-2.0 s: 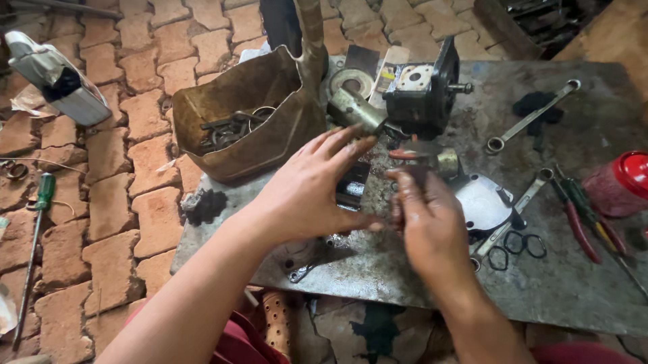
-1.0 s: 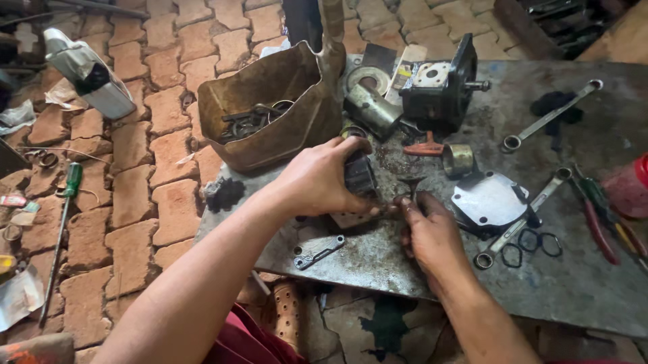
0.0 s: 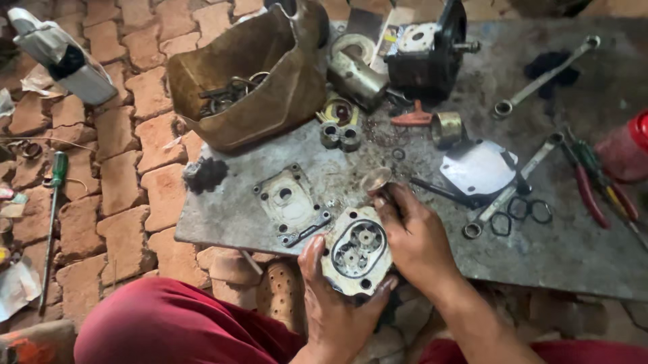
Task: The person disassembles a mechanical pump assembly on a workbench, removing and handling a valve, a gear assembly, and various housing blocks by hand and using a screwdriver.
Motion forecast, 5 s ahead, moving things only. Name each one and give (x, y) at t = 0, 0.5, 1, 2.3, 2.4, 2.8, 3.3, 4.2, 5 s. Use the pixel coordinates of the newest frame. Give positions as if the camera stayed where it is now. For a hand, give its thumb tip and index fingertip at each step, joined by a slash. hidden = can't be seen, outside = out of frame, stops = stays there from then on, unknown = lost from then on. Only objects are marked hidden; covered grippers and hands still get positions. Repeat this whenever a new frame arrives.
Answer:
metal gear pump housing with shaft: (359, 251) (353, 254) (321, 257) stops
long-stemmed engine valve: (379, 183) (380, 180) (303, 172) (136, 129) (135, 132) (61, 148) (334, 196) (371, 235) (373, 237)
square metal flange cover with center bore: (291, 204) (291, 204) (291, 204) (264, 186) (264, 187) (280, 158) (469, 219) (575, 192) (498, 237)
left hand: (390, 284)/(316, 244) (382, 302)/(306, 252) (316, 185)/(335, 177) (157, 142)/(157, 121) (157, 143)/(156, 121) (88, 162)/(65, 127) (334, 228)/(345, 207) (355, 264)/(356, 247) (357, 260)/(353, 247)
right hand: (378, 201)/(375, 193) (383, 199)/(384, 193) (319, 205)/(320, 169) (266, 219)/(276, 163) (269, 218)/(273, 165) (277, 162)/(292, 129) (528, 192)/(468, 151) (588, 198)/(544, 115) (529, 194)/(456, 184)

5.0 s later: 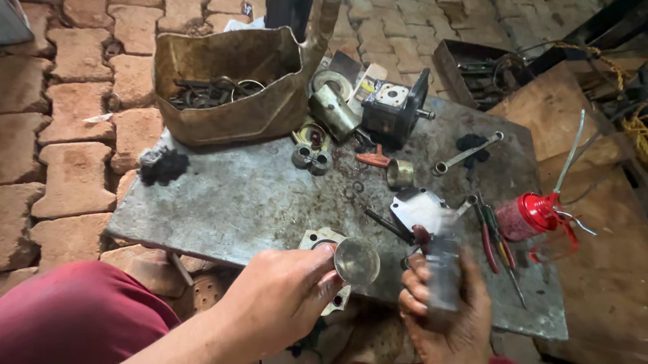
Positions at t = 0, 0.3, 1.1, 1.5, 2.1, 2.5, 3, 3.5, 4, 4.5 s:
long-stemmed engine valve: (356, 262) (360, 262) (364, 257) (356, 257) (345, 257) hidden hidden hidden hidden (334, 242)
square metal flange cover with center bore: (443, 275) (446, 285) (418, 257) (353, 252) (395, 271) (376, 265) (371, 272) (366, 266) (356, 268) (377, 263)
left hand: (339, 281)/(336, 269) (341, 281)/(345, 262) (342, 279)/(349, 260) (332, 291)/(339, 277) (341, 284)/(349, 261) (337, 285)/(345, 270) (332, 287)/(340, 276) (326, 285)/(336, 269) (329, 298)/(336, 283) (322, 271)/(333, 254)
right hand: (470, 245)/(415, 228) (456, 258)/(402, 238) (404, 309)/(436, 188) (339, 306)/(339, 206) (366, 316)/(388, 213) (348, 306)/(360, 209) (348, 315)/(359, 218) (341, 319)/(357, 218) (336, 322)/(346, 222) (358, 315)/(371, 215)

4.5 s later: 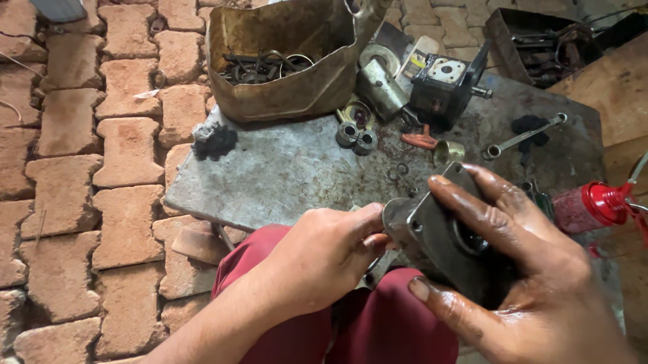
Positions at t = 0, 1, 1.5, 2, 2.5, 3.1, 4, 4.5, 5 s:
metal gear pump housing with shaft: (373, 267) (373, 267) (373, 267) (373, 267) (373, 267) (373, 267) (373, 267) (379, 266) (380, 286)
long-stemmed engine valve: (395, 216) (393, 214) (394, 216) (395, 217) (399, 211) (404, 204) (395, 141) (371, 222) (372, 235)
square metal flange cover with center bore: (456, 238) (488, 213) (402, 213) (502, 240) (413, 240) (514, 249) (507, 241) (508, 263) (503, 277)
left hand: (381, 245)/(393, 228) (378, 241)/(391, 226) (375, 249)/(382, 240) (381, 244)/(394, 228) (380, 257)/(391, 248) (394, 226)/(407, 214) (393, 166)/(394, 147) (379, 243)/(378, 215) (374, 259)/(381, 232)
right hand: (423, 290)/(443, 189) (435, 271)/(471, 153) (390, 266)/(393, 150) (456, 293)/(487, 187) (389, 287)/(387, 175) (471, 294)/(509, 199) (472, 267)/(501, 200) (474, 288)/(505, 226) (469, 304)/(501, 240)

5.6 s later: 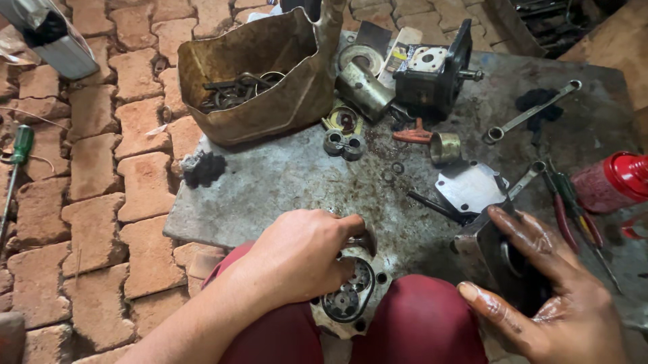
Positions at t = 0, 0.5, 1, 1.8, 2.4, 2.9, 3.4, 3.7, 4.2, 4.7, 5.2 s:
metal gear pump housing with shaft: (347, 290) (349, 308) (349, 308) (349, 308) (349, 308) (349, 308) (375, 281) (370, 292) (364, 298) (418, 322) (374, 276)
long-stemmed engine valve: (356, 241) (350, 207) (360, 270) (322, 231) (295, 203) (307, 185) (279, 146) stops
square metal flange cover with center bore: (503, 263) (505, 262) (506, 283) (425, 323) (496, 232) (434, 225) (442, 239) stops
left hand: (347, 270)/(352, 236) (346, 239)/(373, 218) (350, 303)/(382, 248) (373, 311)/(387, 305) (319, 221)/(328, 208) (303, 191)/(305, 178) (357, 275)/(361, 223) (357, 270)/(359, 225) (359, 274)/(359, 230) (318, 310)/(354, 254) (313, 298)/(340, 267)
right hand: (469, 296)/(499, 221) (465, 294)/(502, 220) (466, 325)/(500, 240) (364, 359)/(357, 261) (457, 259)/(494, 198) (424, 260)/(422, 205) (455, 270)/(465, 219) (417, 361)/(426, 299) (367, 296)/(337, 271) (401, 316)/(412, 288) (389, 312)/(391, 295)

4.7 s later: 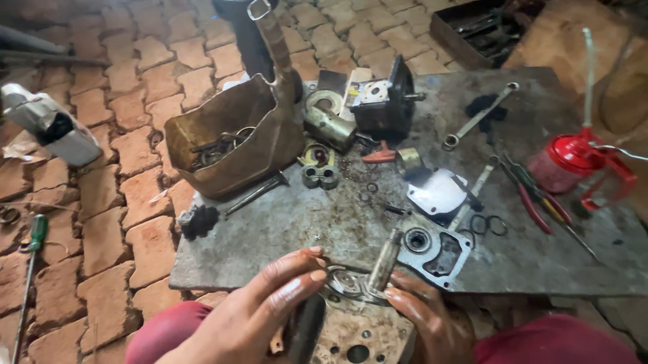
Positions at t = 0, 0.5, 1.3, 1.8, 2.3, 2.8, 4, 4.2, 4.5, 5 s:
metal gear pump housing with shaft: (356, 322) (356, 310) (354, 324) (346, 314) (338, 300) (331, 311) (333, 278) (332, 271) (330, 268) (325, 257)
left hand: (304, 332)/(320, 273) (305, 322)/(322, 289) (305, 311)/(318, 296) (303, 288)/(316, 263) (295, 310)/(309, 260) (296, 292)/(309, 262) (314, 298)/(310, 232) (316, 301)/(310, 233) (309, 300)/(307, 228) (302, 284)/(292, 230)
right hand: (398, 328)/(403, 299) (398, 328)/(396, 311) (401, 352)/(398, 340) (390, 347)/(384, 338) (379, 312)/(380, 296) (380, 306)/(376, 301) (364, 300)/(382, 272) (336, 332)/(375, 270) (335, 340)/(370, 266) (331, 323)/(369, 249)

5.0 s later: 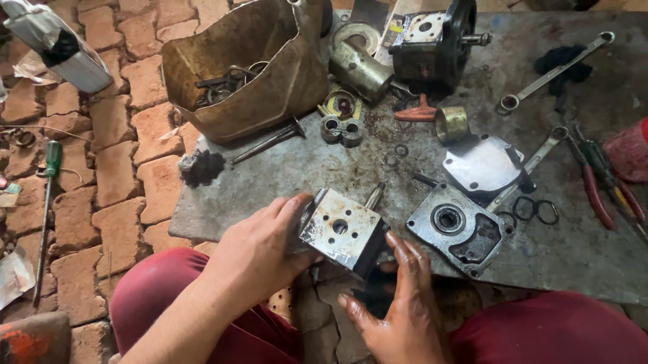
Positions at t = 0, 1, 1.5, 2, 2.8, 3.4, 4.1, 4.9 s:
metal gear pump housing with shaft: (342, 231) (344, 238) (326, 244) (322, 251) (360, 238) (319, 229) (314, 272) (342, 280)
left hand: (313, 256)/(307, 195) (325, 263)/(296, 223) (281, 252)/(304, 220) (271, 248)/(296, 210) (329, 237)/(332, 199) (262, 231)/(307, 209) (272, 249)/(317, 228) (299, 262)/(345, 238)
right hand: (342, 299)/(394, 226) (330, 283)/(388, 225) (324, 293)/(357, 245) (317, 331)/(362, 279) (369, 252)/(393, 208) (400, 248)/(398, 206) (373, 244)/(369, 237) (397, 261)/(360, 244)

